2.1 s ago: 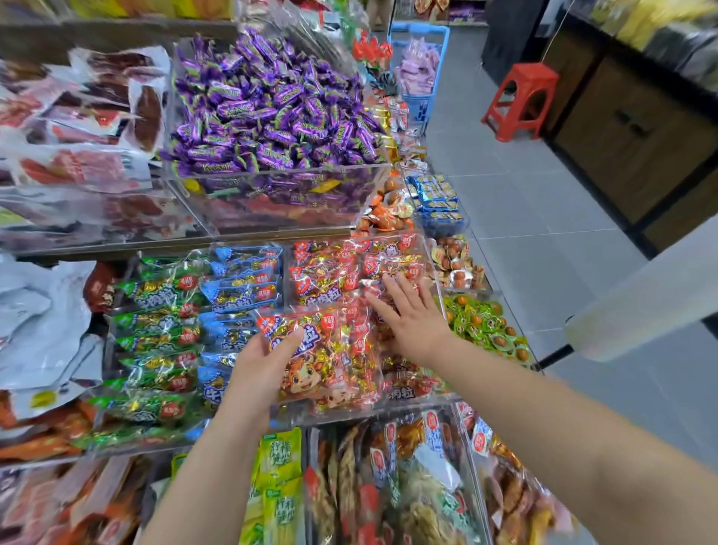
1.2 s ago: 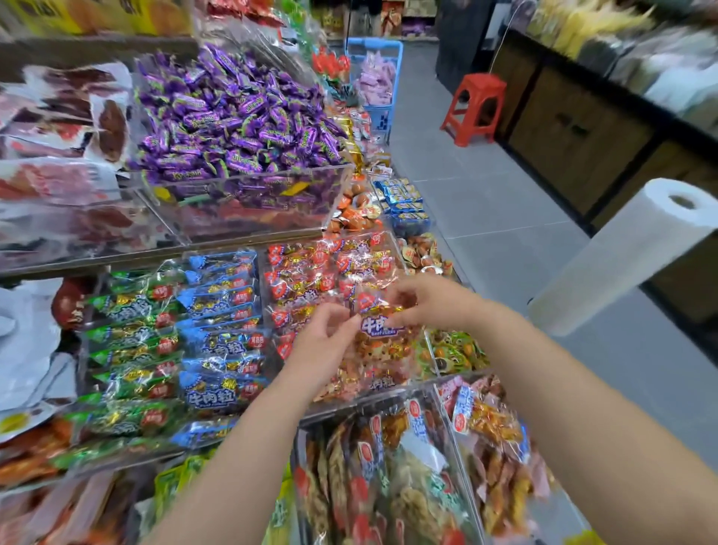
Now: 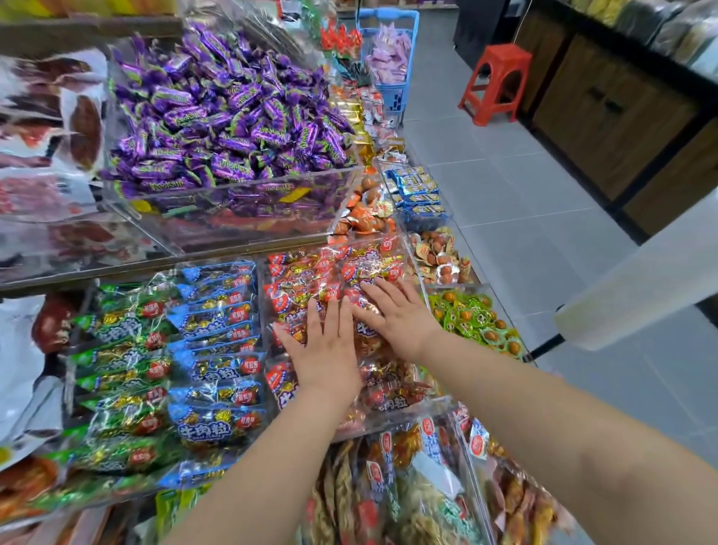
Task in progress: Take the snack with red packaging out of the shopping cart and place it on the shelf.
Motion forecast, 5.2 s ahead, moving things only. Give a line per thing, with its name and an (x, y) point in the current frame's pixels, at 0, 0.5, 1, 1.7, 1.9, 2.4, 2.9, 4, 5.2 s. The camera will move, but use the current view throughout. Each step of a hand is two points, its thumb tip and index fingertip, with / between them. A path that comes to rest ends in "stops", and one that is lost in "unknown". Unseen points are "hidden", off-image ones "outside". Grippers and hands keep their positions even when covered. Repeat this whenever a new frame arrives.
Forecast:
left hand: (348, 353)/(339, 289) (370, 333)/(339, 301) (371, 459)/(378, 469) outside outside outside outside outside outside
right hand: (383, 331)/(347, 298) (371, 360)/(359, 296) (433, 466)/(429, 463) outside outside outside outside outside outside

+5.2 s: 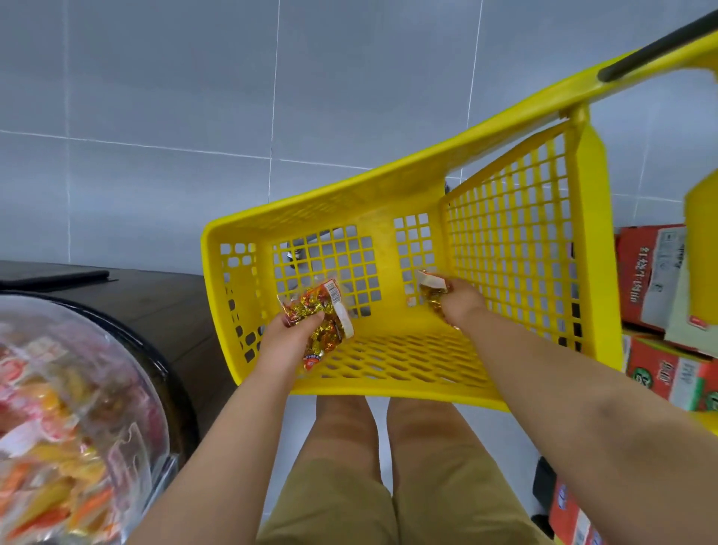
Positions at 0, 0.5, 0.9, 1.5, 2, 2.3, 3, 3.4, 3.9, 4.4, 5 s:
red beef snack packet: (317, 319) (169, 400) outside outside outside outside outside hidden outside outside outside
red beef snack packet: (435, 293) (248, 354) outside outside outside outside hidden hidden hidden hidden hidden
left hand: (324, 310)/(314, 306) (137, 359)/(205, 315) outside outside unknown
right hand: (440, 292)/(437, 284) (308, 393)/(261, 360) outside outside outside outside unknown

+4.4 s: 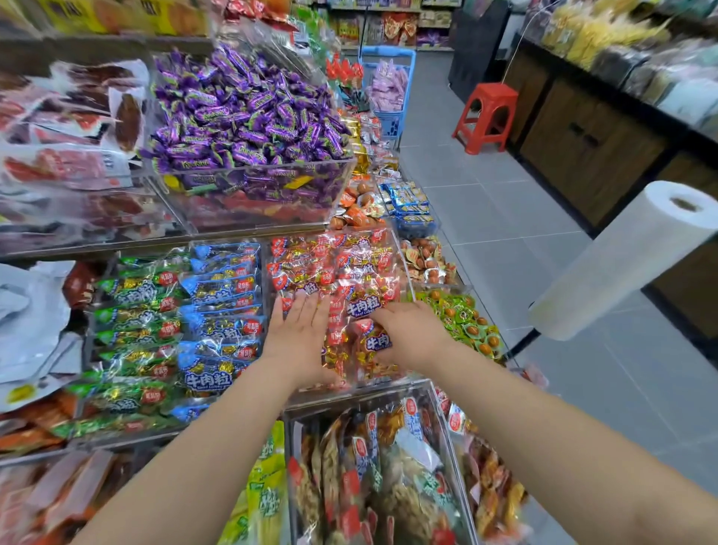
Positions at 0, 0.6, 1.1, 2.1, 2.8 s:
red beef snack packet: (368, 316) (364, 311) (372, 301) (369, 307) (372, 325)
left hand: (344, 372)/(323, 289) (340, 377)/(321, 294) (390, 336)/(360, 324) (383, 352)/(369, 292) (380, 346)/(362, 289)
right hand: (371, 355)/(368, 308) (389, 332)/(368, 307) (382, 296)/(376, 272) (389, 323)/(395, 331) (380, 360)/(376, 292)

